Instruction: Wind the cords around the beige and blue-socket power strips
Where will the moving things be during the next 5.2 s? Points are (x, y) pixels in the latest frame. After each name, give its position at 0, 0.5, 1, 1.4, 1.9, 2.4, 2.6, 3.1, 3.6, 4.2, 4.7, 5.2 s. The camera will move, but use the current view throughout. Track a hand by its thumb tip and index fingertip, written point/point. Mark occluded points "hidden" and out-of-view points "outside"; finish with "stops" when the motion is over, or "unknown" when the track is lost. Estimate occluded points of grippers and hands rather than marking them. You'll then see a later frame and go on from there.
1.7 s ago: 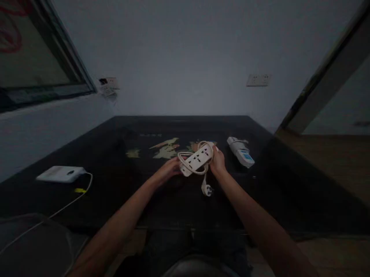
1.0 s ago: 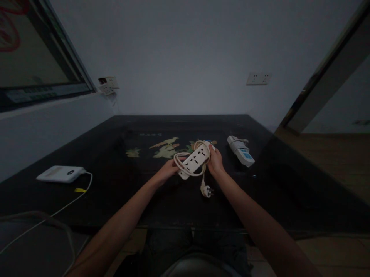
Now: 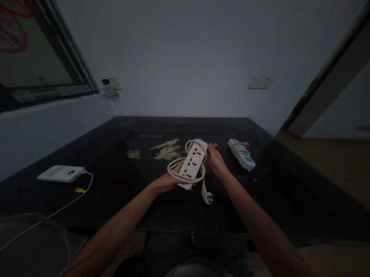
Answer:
beige power strip with cord: (193, 163) (185, 153) (190, 154) (193, 155) (181, 146) (182, 149) (183, 149) (188, 153) (189, 155) (191, 158) (194, 158) (190, 157)
left hand: (191, 184)/(192, 160) (191, 176)/(186, 152) (190, 180)/(191, 159) (189, 178)/(192, 162) (181, 158)/(182, 155) (180, 158)/(183, 157) (182, 160)/(183, 157) (185, 163)/(186, 162) (185, 164)/(185, 162) (186, 168)/(185, 161) (187, 170)/(186, 161) (186, 165)/(185, 160)
right hand: (207, 143)/(201, 147) (189, 167)/(189, 167) (201, 166)/(202, 164) (202, 167)/(202, 165) (213, 159)/(213, 149) (206, 157)/(206, 147) (203, 162)/(197, 152) (200, 167)/(197, 161) (200, 169)/(195, 164) (195, 173)/(190, 171) (193, 172)/(189, 172) (191, 169)/(189, 169)

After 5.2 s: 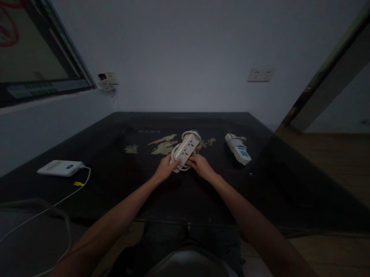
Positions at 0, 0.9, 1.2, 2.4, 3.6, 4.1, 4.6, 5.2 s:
beige power strip with cord: (186, 152) (144, 147) (144, 148) (140, 149) (142, 148) stops
left hand: (181, 159)/(180, 154) (140, 151)/(143, 153) (136, 151)/(133, 151) (143, 163)/(136, 146) (144, 163)/(140, 147) (143, 164)/(140, 149) (139, 154)/(138, 144) (197, 161)/(201, 159)
right hand: (187, 163)/(185, 163) (193, 162)/(189, 162) (193, 162)/(188, 162) (145, 141)/(142, 140) (150, 147)/(147, 139) (159, 144)/(156, 139) (188, 143)/(186, 136) (233, 150)/(246, 141)

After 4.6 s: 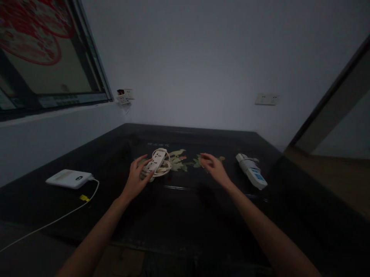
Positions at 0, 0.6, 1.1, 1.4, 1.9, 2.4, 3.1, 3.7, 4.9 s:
white blue-socket power strip with cord: (251, 171) (251, 170) (216, 165) (207, 164) (204, 168) (213, 174) (212, 175) (211, 173) (202, 158)
left hand: (153, 171)/(153, 160) (212, 182)/(216, 181) (212, 179)/(212, 175) (212, 179)/(206, 172) (210, 176)/(205, 173) (216, 185)/(210, 178) (213, 185)/(208, 177) (207, 184)/(204, 172) (198, 171)/(194, 162)
right hand: (203, 162)/(200, 155) (246, 171)/(259, 163) (216, 173)/(227, 157) (205, 182)/(216, 162) (223, 168)/(226, 159) (223, 172)/(221, 160) (225, 171)/(220, 162) (232, 165)/(227, 160) (216, 176)/(210, 182)

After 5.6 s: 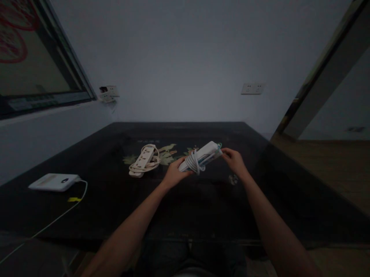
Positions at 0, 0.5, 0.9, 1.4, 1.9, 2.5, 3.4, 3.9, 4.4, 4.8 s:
white blue-socket power strip with cord: (199, 158) (194, 153) (190, 154) (192, 156) (203, 161) (188, 151) (198, 156) (191, 157) (206, 168) (197, 155)
left hand: (193, 172)/(192, 159) (191, 166)/(187, 154) (186, 166)/(183, 155) (187, 168)/(185, 158) (194, 176)/(195, 162) (184, 164)/(181, 155) (192, 171)/(191, 158) (186, 169)/(184, 159) (194, 184)/(198, 168) (192, 170)/(192, 160)
right hand: (219, 154)/(217, 153) (198, 180)/(195, 167) (181, 203)/(188, 198) (227, 147)/(227, 147) (209, 167)/(201, 160) (214, 152)/(212, 153) (194, 189)/(185, 186) (213, 152)/(212, 152) (212, 162)/(209, 160) (194, 179)/(187, 175)

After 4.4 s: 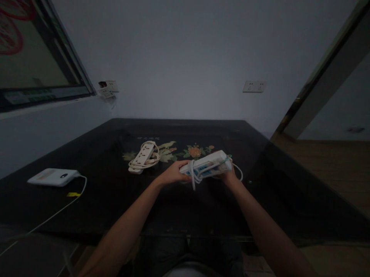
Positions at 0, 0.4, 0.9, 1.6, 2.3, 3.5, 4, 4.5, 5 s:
white blue-socket power strip with cord: (205, 165) (197, 152) (185, 149) (195, 156) (198, 156) (197, 156) (190, 155) (201, 165) (185, 150)
left hand: (193, 181)/(197, 166) (192, 167)/(192, 157) (186, 159)/(182, 153) (187, 168)/(187, 158) (191, 168)/(188, 159) (190, 168)/(189, 159) (183, 165)/(182, 156) (189, 179)/(190, 165) (184, 157)/(179, 157)
right hand: (212, 160)/(209, 157) (193, 176)/(186, 172) (191, 186)/(183, 176) (226, 145)/(222, 145) (199, 172)/(191, 168) (194, 176)/(188, 177) (212, 151)/(210, 151) (212, 154)/(209, 154) (206, 161)/(203, 162)

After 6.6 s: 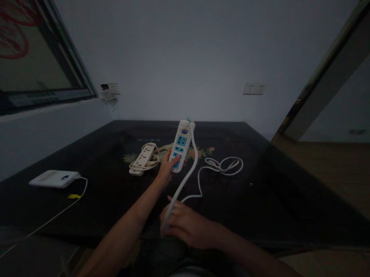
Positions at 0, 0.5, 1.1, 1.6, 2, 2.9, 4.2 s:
white blue-socket power strip with cord: (182, 145) (180, 146) (192, 153) (191, 153) (196, 158) (186, 149) (184, 148)
left hand: (181, 156)/(178, 152) (180, 155)/(178, 152) (188, 162)/(189, 157) (186, 164)/(189, 158) (190, 170)/(193, 161) (185, 158)/(178, 146) (183, 156)/(179, 150)
right hand: (165, 231)/(160, 236) (242, 187)/(239, 182) (222, 156)/(224, 153) (251, 98)/(252, 100) (249, 76)/(248, 78) (195, 155)/(188, 152) (220, 152)/(218, 154)

